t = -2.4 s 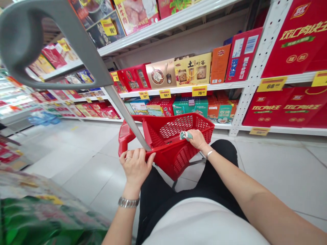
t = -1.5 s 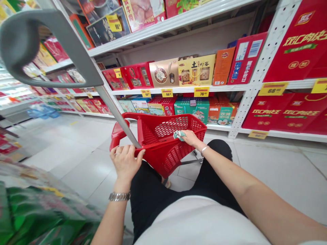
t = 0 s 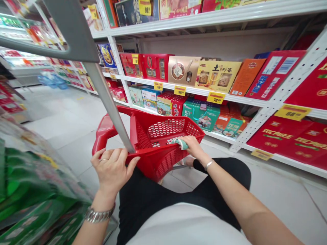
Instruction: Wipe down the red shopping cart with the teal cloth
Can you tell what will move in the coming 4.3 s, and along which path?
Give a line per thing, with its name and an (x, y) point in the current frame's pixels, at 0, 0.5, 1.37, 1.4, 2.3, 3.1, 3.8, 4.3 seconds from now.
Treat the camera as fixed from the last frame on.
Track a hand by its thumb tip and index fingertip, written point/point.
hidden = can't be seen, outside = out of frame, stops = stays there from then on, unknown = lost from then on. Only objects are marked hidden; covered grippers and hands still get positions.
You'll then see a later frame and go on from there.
red shopping cart: (156, 142) (150, 139) (152, 139) (152, 139) (168, 141) (161, 138) (154, 135) (161, 144)
teal cloth: (180, 143) (177, 138) (178, 135) (177, 135) (178, 154) (161, 147) (183, 141) (200, 164)
left hand: (137, 156)/(129, 157) (138, 155)/(127, 156) (142, 152)/(132, 151) (141, 151)/(132, 150) (125, 129)/(124, 135) (123, 130)/(119, 136) (122, 130)/(118, 137) (120, 132)/(115, 137)
right hand: (182, 146)/(177, 141) (178, 142)/(171, 138) (175, 138)/(175, 136) (175, 138)/(175, 135) (184, 156)/(177, 150) (166, 150)/(160, 145) (181, 144)/(179, 141) (196, 167)/(195, 166)

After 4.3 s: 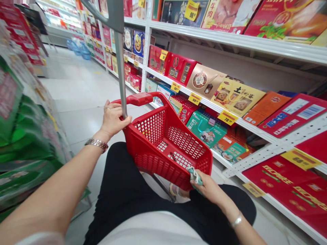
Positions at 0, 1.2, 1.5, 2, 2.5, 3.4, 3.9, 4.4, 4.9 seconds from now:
red shopping cart: (165, 143) (167, 144) (168, 143) (168, 138) (162, 135) (171, 134) (168, 134) (173, 130) (176, 132)
teal cloth: (195, 177) (191, 174) (198, 180) (150, 148) (199, 166) (162, 141) (205, 156) (166, 137) (189, 141)
left hand: (130, 117)/(124, 121) (139, 132)/(137, 123) (162, 139)/(155, 142) (158, 134)/(154, 133) (163, 135)/(155, 139) (161, 121)/(152, 124) (164, 126)/(158, 127) (168, 125)/(163, 127) (177, 139)/(178, 137)
right hand: (191, 179)/(190, 178) (188, 177)/(184, 169) (195, 181)/(191, 172) (155, 147)/(154, 146) (195, 165)/(193, 160) (166, 145)/(163, 134) (206, 159)/(202, 152) (168, 140)/(166, 130) (192, 145)/(186, 138)

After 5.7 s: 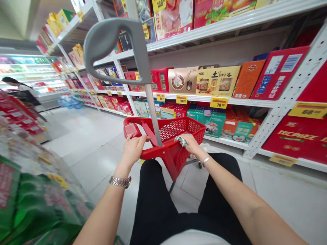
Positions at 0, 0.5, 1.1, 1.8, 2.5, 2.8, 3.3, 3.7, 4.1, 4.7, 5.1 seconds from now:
red shopping cart: (169, 142) (170, 135) (180, 133) (181, 140) (182, 140) (179, 142) (171, 142) (171, 148) (170, 143) (182, 146) (183, 148)
teal cloth: (180, 141) (185, 140) (190, 138) (200, 152) (210, 141) (213, 134) (196, 143) (214, 130) (211, 128) (187, 160) (210, 135)
left hand: (145, 135)/(151, 142) (172, 138)/(174, 140) (159, 120)/(159, 122) (159, 128)/(163, 129) (173, 134)/(171, 132) (163, 137)/(166, 137) (191, 154)/(188, 133) (151, 141)/(151, 135) (149, 147)/(148, 149) (164, 161)/(165, 161) (166, 169)/(166, 171)
right hand: (181, 143)/(176, 139) (184, 142)/(181, 135) (192, 154)/(183, 141) (194, 158)/(190, 153) (201, 144)/(198, 140) (209, 136)/(207, 135) (191, 152)/(186, 149) (214, 137)/(209, 136) (206, 139)/(199, 128) (179, 167)/(172, 160) (204, 141)/(202, 137)

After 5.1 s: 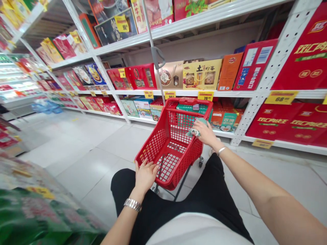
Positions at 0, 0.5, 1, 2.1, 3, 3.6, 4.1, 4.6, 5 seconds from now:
red shopping cart: (173, 143) (173, 142) (174, 141) (176, 137) (173, 142) (168, 138) (166, 134) (171, 136) (177, 135)
teal cloth: (197, 128) (190, 141) (184, 145) (192, 141) (189, 165) (191, 162) (195, 160) (197, 149) (158, 138)
left hand: (157, 165)/(158, 167) (157, 163)/(157, 168) (158, 164)/(158, 169) (170, 161)/(168, 168) (149, 158)/(154, 147) (167, 154)/(164, 148) (178, 151)/(172, 147) (150, 123)/(147, 122) (151, 127)/(147, 128)
right hand: (192, 133)/(190, 130) (185, 152)/(189, 140) (188, 146)/(181, 145) (199, 147)/(189, 145) (193, 171)/(182, 168) (188, 168)/(184, 168) (192, 164)/(186, 161) (199, 147)/(193, 144) (158, 139)/(158, 134)

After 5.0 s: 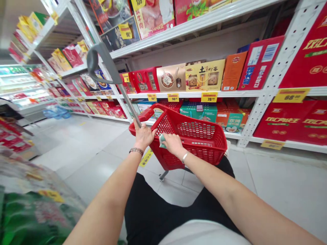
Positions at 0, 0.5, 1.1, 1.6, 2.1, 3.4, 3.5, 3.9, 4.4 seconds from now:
red shopping cart: (181, 137) (179, 141) (181, 141) (182, 141) (181, 141) (170, 151) stops
teal cloth: (162, 141) (205, 147) (183, 146) (171, 146) (203, 145) (216, 145) (205, 147) (169, 148) (187, 153)
left hand: (155, 130)/(151, 131) (155, 132)/(152, 134) (161, 135)/(159, 139) (161, 142)/(162, 138) (177, 142)/(166, 130) (165, 151)/(158, 149) (165, 151)/(158, 150) stops
right hand: (163, 142)/(163, 137) (206, 147)/(203, 143) (183, 146)/(181, 143) (170, 148)/(167, 143) (203, 143)/(198, 140) (213, 148)/(208, 143) (205, 150)/(200, 144) (171, 148)/(169, 145) (187, 154)/(184, 147)

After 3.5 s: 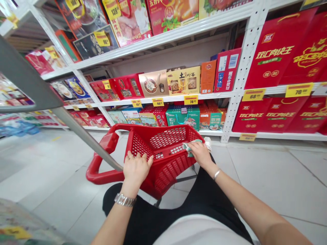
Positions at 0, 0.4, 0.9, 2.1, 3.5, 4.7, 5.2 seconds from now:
red shopping cart: (156, 155) (157, 154) (157, 156) (157, 152) (151, 154) (149, 150) (144, 147)
teal cloth: (190, 148) (155, 153) (174, 156) (161, 159) (158, 159) (164, 163) (149, 156)
left hand: (151, 157)/(144, 157) (148, 156)/(143, 160) (148, 156)/(144, 159) (152, 155)/(146, 159) (147, 153)/(143, 147) (147, 151)/(142, 147) (147, 155)/(139, 144)
right hand: (190, 150)/(186, 146) (156, 153)/(154, 150) (173, 157)/(170, 150) (159, 165)/(158, 153) (157, 160)/(155, 157) (172, 164)/(165, 165) (156, 158)/(150, 153)

